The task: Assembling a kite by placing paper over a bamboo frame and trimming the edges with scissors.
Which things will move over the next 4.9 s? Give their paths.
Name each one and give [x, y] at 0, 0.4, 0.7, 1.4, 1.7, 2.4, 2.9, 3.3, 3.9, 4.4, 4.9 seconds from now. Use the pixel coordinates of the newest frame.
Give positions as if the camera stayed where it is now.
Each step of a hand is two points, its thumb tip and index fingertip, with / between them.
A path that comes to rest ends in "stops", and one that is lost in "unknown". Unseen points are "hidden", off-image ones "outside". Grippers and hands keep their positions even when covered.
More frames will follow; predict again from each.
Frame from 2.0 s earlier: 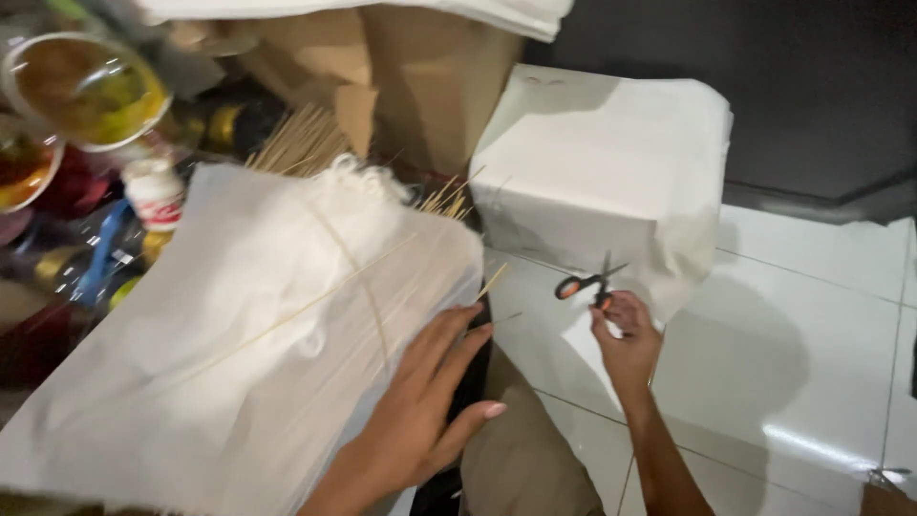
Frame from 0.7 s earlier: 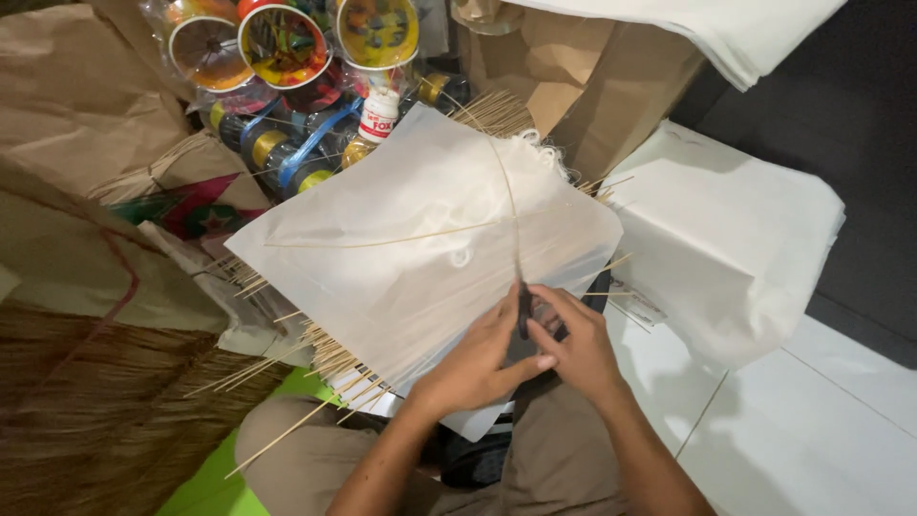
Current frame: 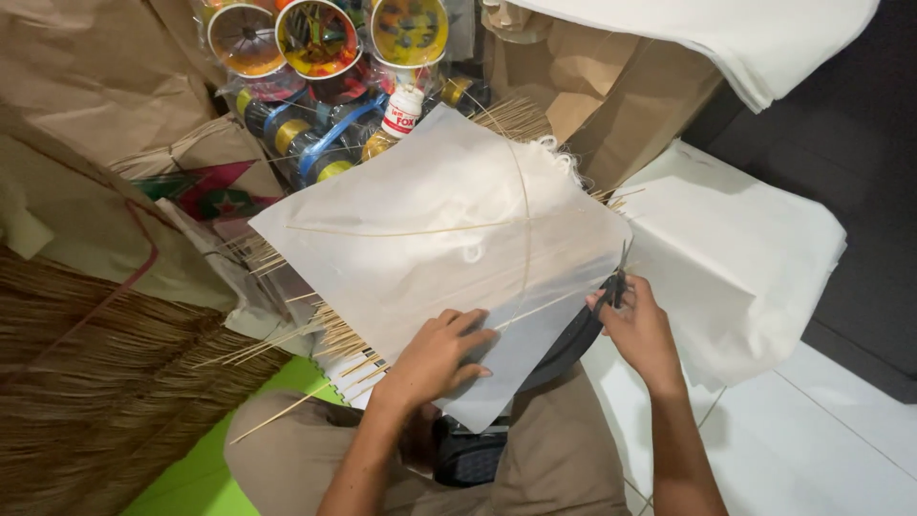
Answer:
black-handled scissors: [618, 278] [610, 271] [631, 279] [620, 284] [648, 298] [620, 323] [577, 289] [561, 231] [577, 364] [537, 370] [545, 350]
white kite paper with bamboo frame: [444, 261] [443, 270] [445, 271] [446, 265] [447, 267] [468, 278] [434, 279] [415, 243] [401, 245] stops
left hand: [488, 372]/[497, 336] [488, 375]/[498, 339] [495, 371]/[499, 339] [442, 384]/[493, 348] [460, 415]/[486, 375] [528, 406]/[534, 395] [529, 392]/[535, 377] [519, 327]/[526, 311] [510, 313]/[520, 298] stops
right hand: [586, 299]/[615, 281] [583, 285]/[611, 269] [600, 292]/[633, 277] [608, 281]/[614, 277] [630, 305]/[632, 302] [591, 334]/[603, 313] [547, 297]/[565, 279] [541, 238]/[559, 219] [584, 383]/[554, 376] [544, 387]/[517, 385] [546, 360]/[522, 360]

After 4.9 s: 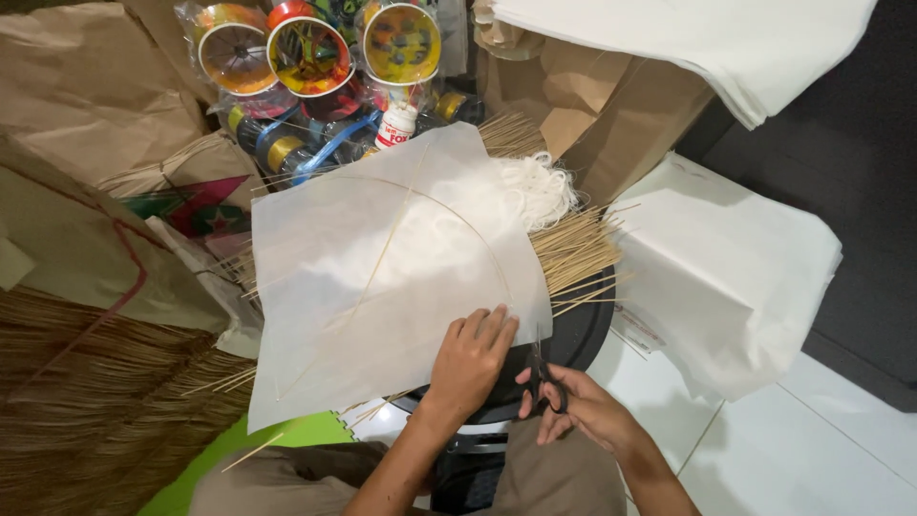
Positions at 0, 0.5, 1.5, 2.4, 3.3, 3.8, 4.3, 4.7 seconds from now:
black-handled scissors: [542, 373] [546, 376] [549, 372] [550, 367] [547, 361] [546, 361] [548, 354] [547, 350]
left hand: [501, 336]/[513, 318] [516, 341]/[526, 333] [518, 338]/[524, 337] [522, 339]/[525, 339] [525, 340]/[529, 338] [527, 342]/[529, 340] [532, 344]/[529, 345] [534, 344]/[530, 346]
right hand: [543, 384]/[518, 383] [548, 390]/[524, 386] [544, 390]/[531, 393] [550, 381]/[533, 388] [547, 374]/[531, 382] [544, 372]/[533, 385] [545, 367]/[535, 378] [544, 364]/[540, 380]

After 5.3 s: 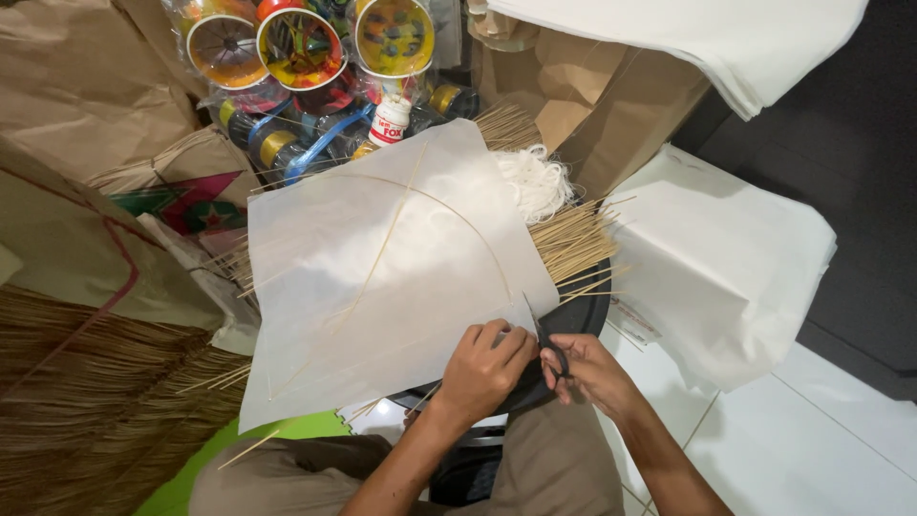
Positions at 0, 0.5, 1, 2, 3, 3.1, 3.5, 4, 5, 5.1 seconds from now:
black-handled scissors: [543, 338] [542, 335] [542, 332] [542, 326] [540, 317] [541, 317] [542, 312] [542, 308] [540, 301] [541, 299]
right hand: [541, 353]/[539, 365] [539, 344]/[536, 357] [537, 345]/[537, 354] [535, 332]/[535, 347] [532, 330]/[547, 352] [532, 331]/[552, 351] [537, 332]/[544, 350] [533, 322]/[554, 337] [534, 316]/[544, 331] [534, 314]/[546, 329]

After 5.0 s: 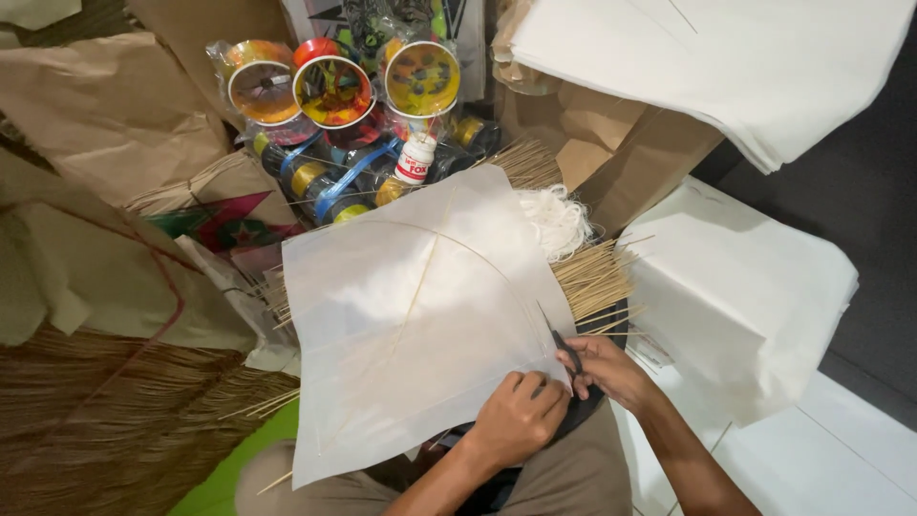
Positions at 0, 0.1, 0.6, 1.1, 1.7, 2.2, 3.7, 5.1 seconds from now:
left hand: [561, 391]/[563, 393] [564, 394]/[566, 390] [567, 396]/[568, 394] [569, 402]/[569, 400] [571, 407]/[571, 404] [550, 297]/[569, 288] [565, 312]/[565, 309] [571, 315]/[572, 310]
right hand: [552, 356]/[562, 370] [553, 355]/[564, 370] [552, 353]/[564, 368] [552, 350]/[557, 365] [552, 348]/[559, 363] [551, 357]/[544, 352] [551, 347]/[573, 357] [553, 343]/[547, 343]

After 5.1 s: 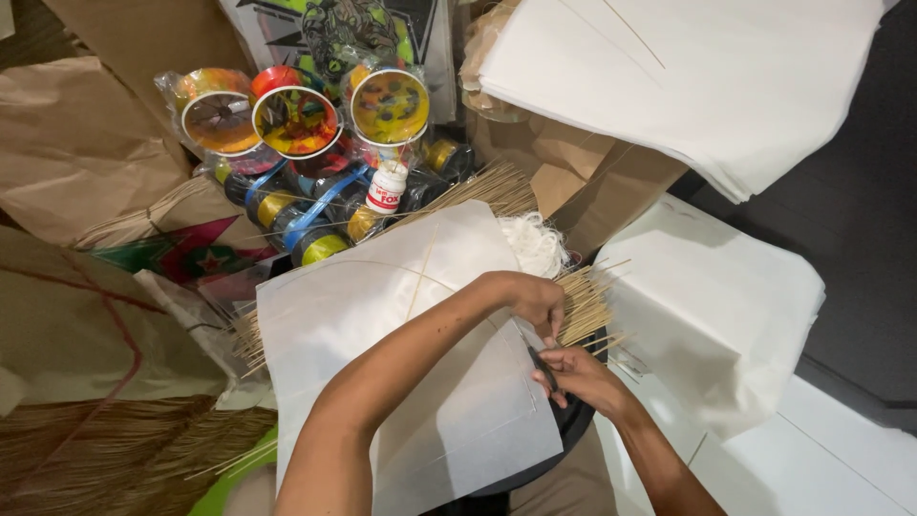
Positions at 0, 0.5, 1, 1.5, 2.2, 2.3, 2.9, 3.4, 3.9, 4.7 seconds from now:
black-handled scissors: [540, 365] [539, 360] [538, 355] [536, 352] [535, 354] [533, 351] [533, 350] [533, 351] [532, 348] [533, 340]
left hand: [551, 347]/[552, 341] [552, 344]/[555, 339] [557, 341]/[558, 335] [563, 330]/[563, 318] [535, 285]/[553, 268] [520, 254]/[536, 235] [447, 224]/[441, 209] [441, 226]/[437, 223] stops
right hand: [534, 376]/[529, 375] [534, 372]/[533, 369] [533, 367]/[529, 364] [530, 366]/[525, 359] [528, 371]/[523, 369] [527, 369]/[523, 367] [527, 372]/[519, 362] [529, 373]/[519, 361] [529, 369]/[518, 355] [532, 358]/[521, 348]

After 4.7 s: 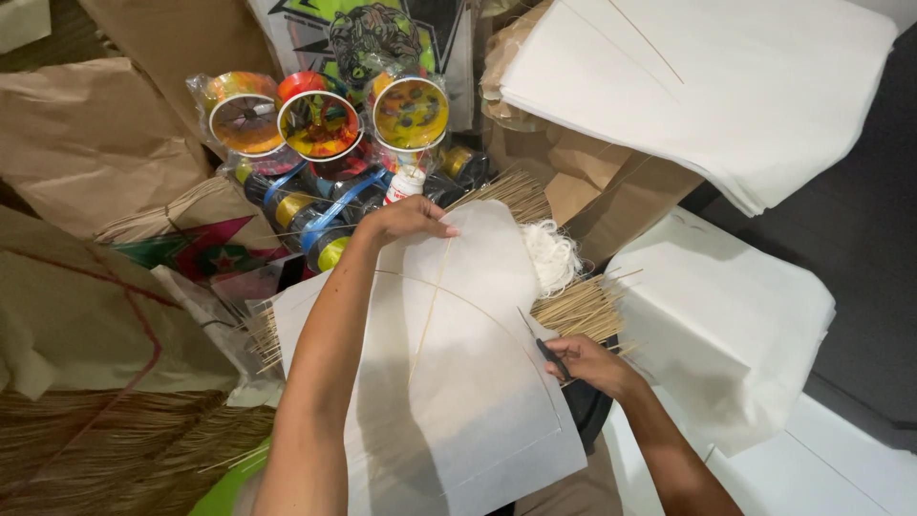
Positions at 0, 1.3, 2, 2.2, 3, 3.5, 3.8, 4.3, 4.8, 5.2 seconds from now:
black-handled scissors: [545, 348] [559, 352] [553, 342] [549, 341] [546, 339] [545, 337] [544, 337] [541, 333] stops
right hand: [543, 366]/[532, 356] [553, 367]/[553, 382] [551, 365]/[540, 348] [543, 361]/[530, 342] [547, 360]/[533, 337] [542, 363]/[528, 339] [539, 361]/[525, 335] [535, 356]/[523, 338] [530, 353]/[519, 329] [531, 349]/[520, 333]

